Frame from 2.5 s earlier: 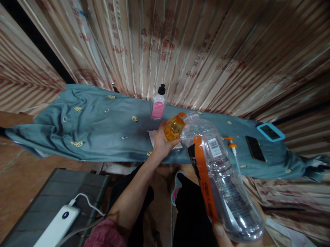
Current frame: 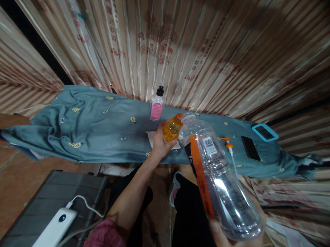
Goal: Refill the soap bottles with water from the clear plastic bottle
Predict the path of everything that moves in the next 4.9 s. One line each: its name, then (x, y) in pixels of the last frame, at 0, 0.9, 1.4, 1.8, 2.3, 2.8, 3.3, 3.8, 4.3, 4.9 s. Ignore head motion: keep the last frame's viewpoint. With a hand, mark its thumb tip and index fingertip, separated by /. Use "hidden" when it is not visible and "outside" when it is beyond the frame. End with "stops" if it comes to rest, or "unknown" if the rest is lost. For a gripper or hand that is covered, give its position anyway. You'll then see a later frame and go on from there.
right hand: (207, 212)/(247, 190) (203, 213)/(246, 191) (205, 213)/(250, 192) (207, 213)/(249, 191) (208, 212)/(250, 189) (203, 214)/(251, 191) (205, 212)/(251, 191) (205, 213)/(253, 192) (208, 211)/(254, 191) (206, 211)/(251, 192)

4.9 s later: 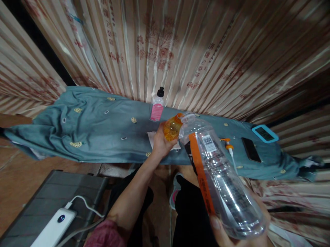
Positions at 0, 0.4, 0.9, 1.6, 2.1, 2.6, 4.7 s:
large clear plastic bottle with orange label: (220, 174) (218, 175) (215, 174) (213, 172) (212, 169) (211, 168) (214, 169)
right hand: (207, 211)/(252, 191) (206, 209)/(247, 188) (211, 206)/(242, 189) (212, 202)/(236, 185) (211, 202)/(232, 183) (212, 199)/(229, 181) (218, 201)/(230, 183)

